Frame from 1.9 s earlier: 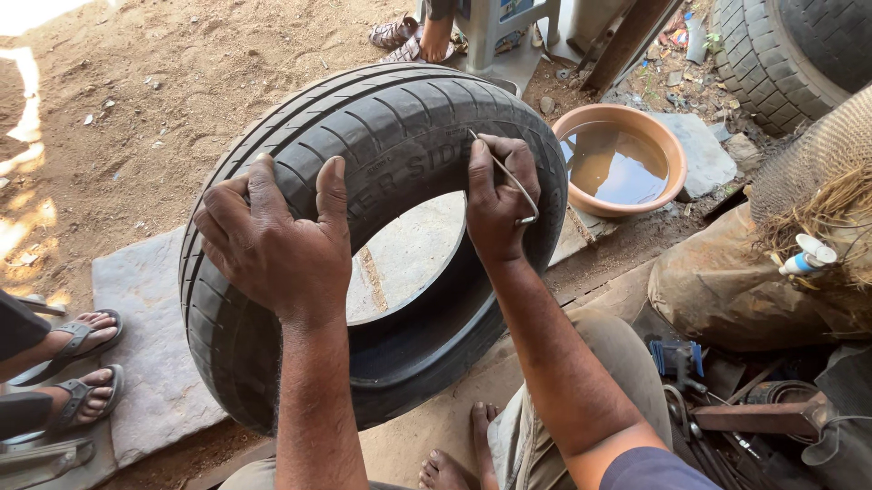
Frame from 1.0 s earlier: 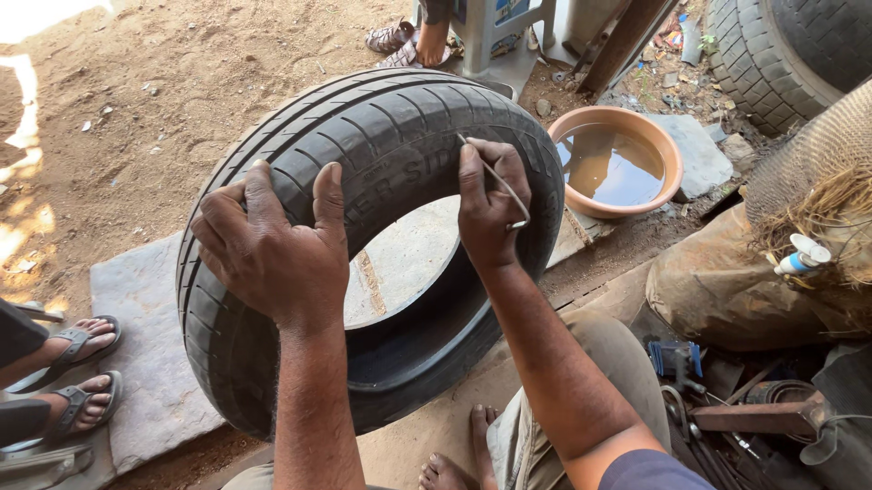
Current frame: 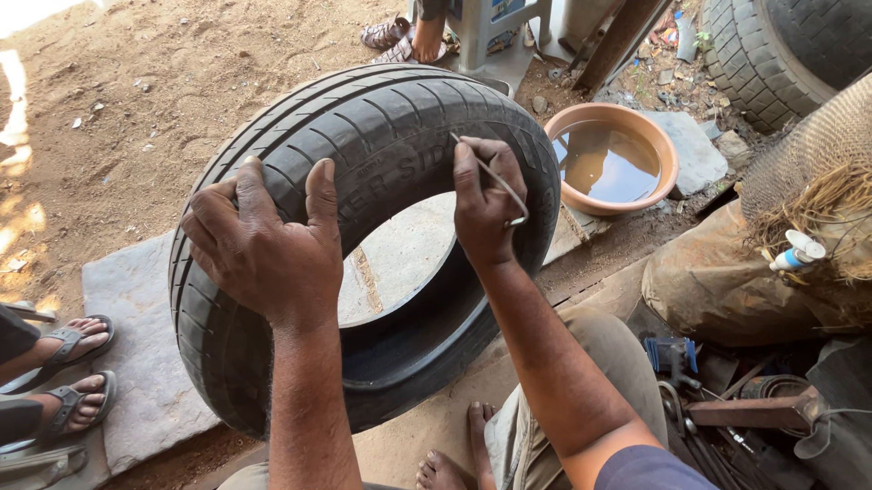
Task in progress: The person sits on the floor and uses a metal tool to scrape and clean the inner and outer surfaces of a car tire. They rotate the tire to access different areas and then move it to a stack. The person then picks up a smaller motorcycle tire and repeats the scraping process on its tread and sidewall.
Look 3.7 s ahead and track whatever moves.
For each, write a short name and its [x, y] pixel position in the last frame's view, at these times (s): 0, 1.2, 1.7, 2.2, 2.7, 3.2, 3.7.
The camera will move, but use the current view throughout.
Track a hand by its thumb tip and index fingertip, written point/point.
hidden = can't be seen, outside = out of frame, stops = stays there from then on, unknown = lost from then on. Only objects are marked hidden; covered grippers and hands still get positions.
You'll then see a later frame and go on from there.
black car tire: [365, 248] [366, 251] [361, 249] [360, 259] [381, 251] [393, 253] [395, 255]
bent metal scraping tool: [496, 178] [500, 178] [486, 179] [490, 185] [417, 250] [393, 286] [416, 274]
left hand: [330, 171]/[253, 172] [328, 174]/[252, 174] [326, 174]/[249, 173] [277, 191]/[235, 180] [206, 266]/[199, 269] [250, 265]/[233, 266] [253, 265]/[236, 265]
right hand: [469, 149]/[466, 149] [467, 147]/[464, 146] [459, 153]/[458, 152] [462, 153]/[460, 151] [366, 229]/[377, 228] [353, 252]/[361, 251] [374, 244]/[380, 243]

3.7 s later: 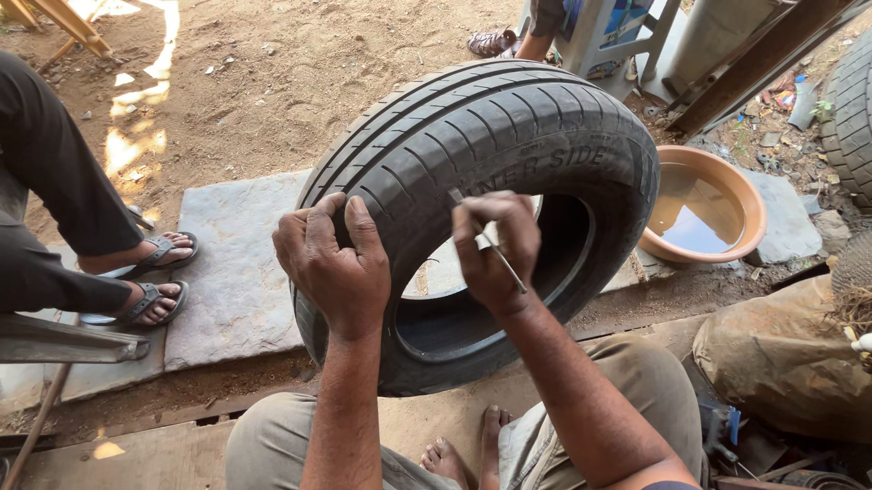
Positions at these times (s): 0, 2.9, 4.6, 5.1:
black car tire: [474, 226] [426, 282] [413, 322] [493, 201]
bent metal scraping tool: [490, 245] [586, 254] hidden hidden
left hand: [356, 202]/[340, 201] [279, 210]/[277, 190] [357, 266]/[311, 216] [452, 165]/[411, 117]
right hand: [459, 210]/[467, 209] [570, 217]/[583, 208] unknown

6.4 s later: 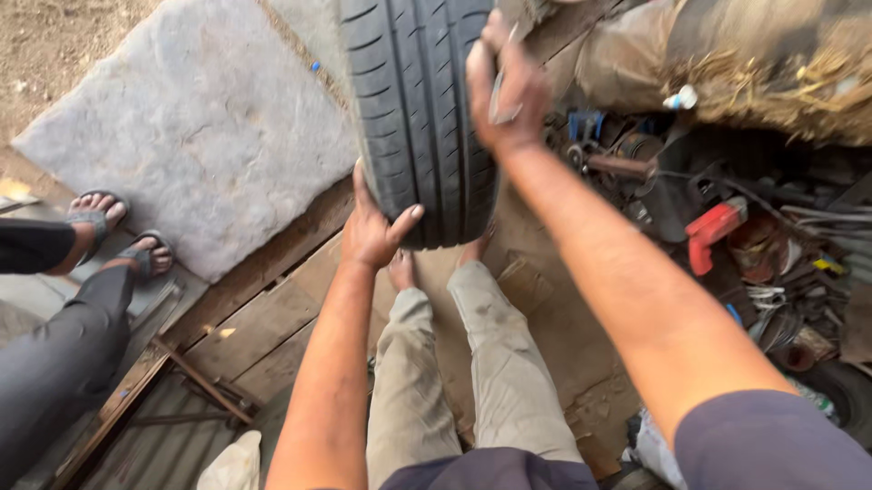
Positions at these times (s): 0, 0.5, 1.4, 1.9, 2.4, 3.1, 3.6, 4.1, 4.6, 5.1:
black car tire: [422, 109] [439, 155] [509, 259] [515, 320] [481, 399] [485, 477] outside outside outside outside
bent metal scraping tool: [497, 88] [505, 125] [573, 339] [562, 314] [527, 444] [572, 470] [517, 481] outside outside hidden
left hand: [419, 212]/[350, 164] [439, 242]/[373, 189] [538, 247]/[433, 246] [536, 384]/[465, 360] [507, 459]/[464, 430] outside outside outside outside outside
right hand: [476, 50]/[490, 24] [481, 97]/[512, 77] [551, 315]/[562, 286] [541, 304]/[575, 275] [503, 437]/[534, 413] [555, 479]/[555, 439] outside/[490, 475] outside outside outside

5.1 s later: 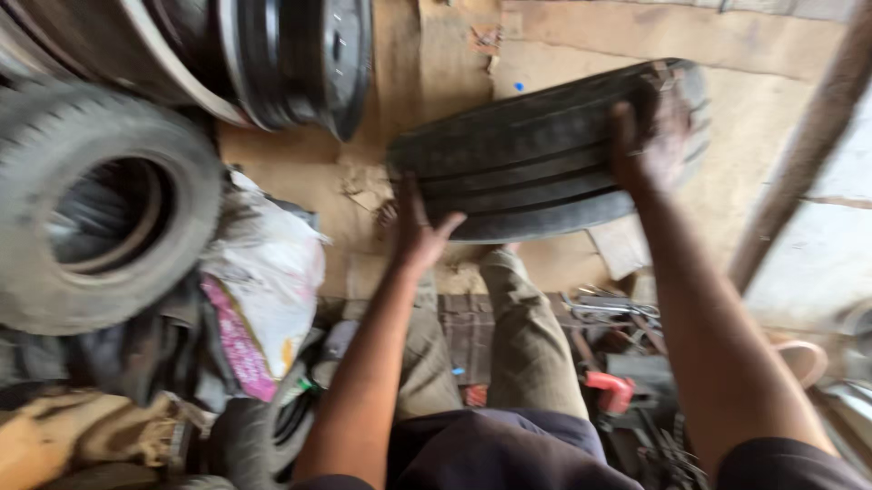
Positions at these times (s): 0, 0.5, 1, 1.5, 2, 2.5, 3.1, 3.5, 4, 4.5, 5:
black car tire: [545, 152] [503, 213] [441, 258] [381, 304] [370, 315] [340, 323] [249, 347] [227, 333] [202, 320] [188, 312] [211, 319]
bent metal scraping tool: hidden hidden hidden hidden hidden hidden [213, 322] [167, 306] [156, 321] [161, 323] hidden
small dusty gray tire: [95, 207] [95, 207] [95, 207] [95, 207] [95, 207] [95, 207] [95, 207] [95, 207] [95, 207] [95, 207] [35, 233]
left hand: [461, 218]/[409, 176] [480, 236]/[438, 218] [425, 319]/[382, 302] [367, 368]/[344, 381] [380, 395]/[365, 399] [347, 421]/[365, 406] [262, 412]/[286, 407] [242, 393]/[265, 395] [200, 351]/[201, 377] [178, 369]/[186, 389] [173, 365]/[185, 386]
right hand: [618, 104]/[656, 68] [509, 216]/[509, 185] [551, 200]/[547, 176] [445, 281]/[436, 254] [440, 302]/[430, 280] [314, 373]/[304, 362] [178, 332]/[177, 316] [135, 319]/[147, 302] [129, 325]/[142, 312] [131, 327]/[117, 319] [126, 192]/[128, 211]

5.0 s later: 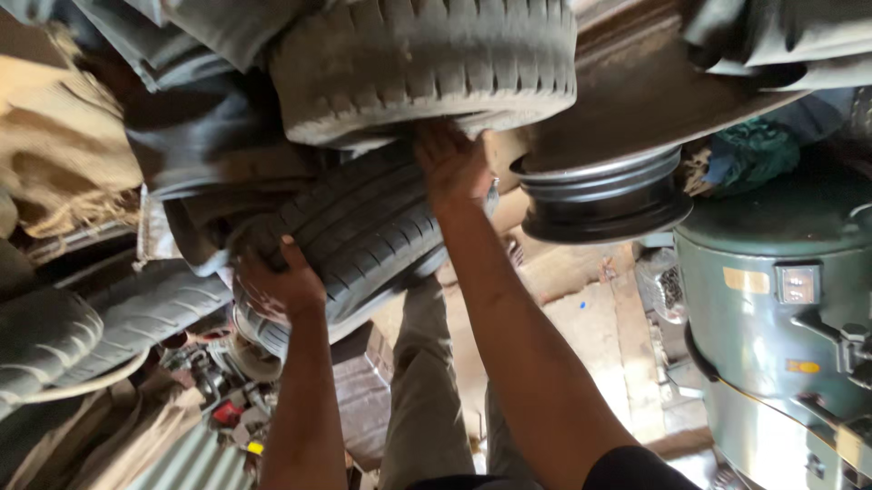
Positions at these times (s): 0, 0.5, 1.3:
black car tire: [361, 245] [335, 265] [377, 272]
small dusty gray tire: [425, 73] [434, 110] [601, 367]
left hand: [288, 239]/[248, 250] [286, 238]/[244, 249] [304, 252]/[257, 265]
right hand: [485, 134]/[447, 123] [502, 125]/[472, 91] [725, 484]/[704, 423]

